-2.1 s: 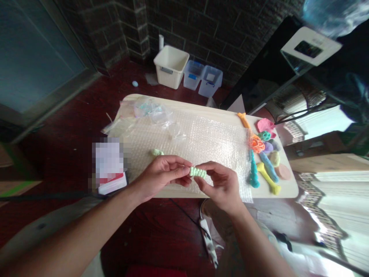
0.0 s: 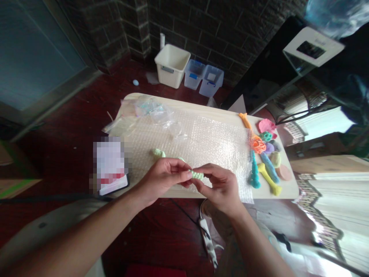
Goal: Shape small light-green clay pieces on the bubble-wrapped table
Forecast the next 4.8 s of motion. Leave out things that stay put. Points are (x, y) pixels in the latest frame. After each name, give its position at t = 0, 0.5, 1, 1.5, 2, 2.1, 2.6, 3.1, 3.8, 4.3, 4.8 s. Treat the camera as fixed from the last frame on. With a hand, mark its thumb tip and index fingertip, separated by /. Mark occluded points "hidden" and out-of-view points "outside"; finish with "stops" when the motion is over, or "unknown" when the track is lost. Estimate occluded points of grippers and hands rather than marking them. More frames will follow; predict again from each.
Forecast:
ridged light-green clay piece: (197, 175) (196, 175) (198, 177) (204, 180) (203, 181) (203, 183) (204, 187) (205, 186) (206, 180) (207, 173) (206, 162)
left hand: (195, 174)/(193, 174) (196, 174)/(194, 172) (198, 176)/(196, 173) (202, 178)/(200, 174) (206, 185)/(201, 173) (207, 188)/(203, 174) (207, 187)/(204, 176) (206, 185)/(204, 181) (207, 192)/(204, 170) (202, 188)/(196, 160) (166, 167)/(166, 156)
right hand: (193, 182)/(192, 173) (194, 182)/(194, 172) (198, 186)/(199, 172) (205, 188)/(203, 176) (202, 195)/(204, 169) (202, 197)/(201, 173) (201, 199)/(202, 178) (202, 199)/(203, 179) (207, 192)/(207, 173) (207, 184)/(207, 166) (213, 168)/(210, 155)

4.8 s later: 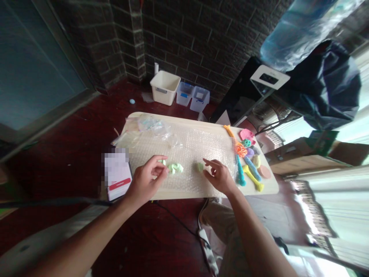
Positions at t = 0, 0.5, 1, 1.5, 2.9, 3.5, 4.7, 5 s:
smooth light-green clay lump: (176, 168) (176, 168) (176, 166) (185, 170) (186, 174) (185, 175) (184, 173) (185, 176)
left hand: (169, 169)/(167, 161) (168, 167)/(170, 167) (177, 167)/(178, 161) (186, 170)/(187, 167) (189, 176)/(193, 171) (190, 174)/(192, 175) (189, 176)/(191, 170) (189, 177)/(192, 172)
right hand: (206, 170)/(202, 160) (182, 173)/(180, 160) (182, 169)/(178, 162) (194, 170)/(191, 169) (191, 173)/(192, 175) (193, 177)/(190, 177) (190, 175)/(190, 172) (192, 179)/(191, 179)

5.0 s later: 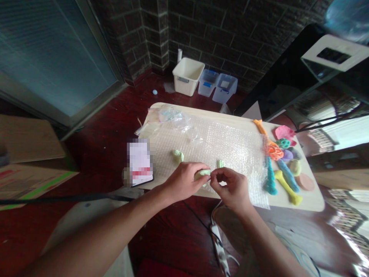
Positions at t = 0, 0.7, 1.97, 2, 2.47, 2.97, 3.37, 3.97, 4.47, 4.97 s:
ridged light-green clay piece: (221, 164) (221, 164) (221, 164) (221, 164) (221, 164) (224, 164) (230, 164) (294, 136) (218, 154) (206, 148)
smooth light-green clay lump: (204, 173) (197, 168) (199, 169) (199, 169) (192, 164) (186, 158) stops
left hand: (209, 177)/(213, 171) (203, 170)/(207, 167) (203, 172)/(209, 167) (204, 172)/(209, 167) (216, 174)/(218, 166) (224, 168)/(225, 166) (231, 168)/(235, 165) (300, 144)/(297, 133) (223, 160)/(221, 152) (214, 152)/(212, 146)
right hand: (211, 178)/(210, 178) (225, 167)/(226, 163) (243, 172)/(241, 168) (243, 173)/(242, 169) (254, 168)/(251, 165) (269, 169)/(264, 171) (266, 171)/(260, 163) (265, 185)/(257, 186) (239, 153)/(238, 150) (226, 148)/(225, 147)

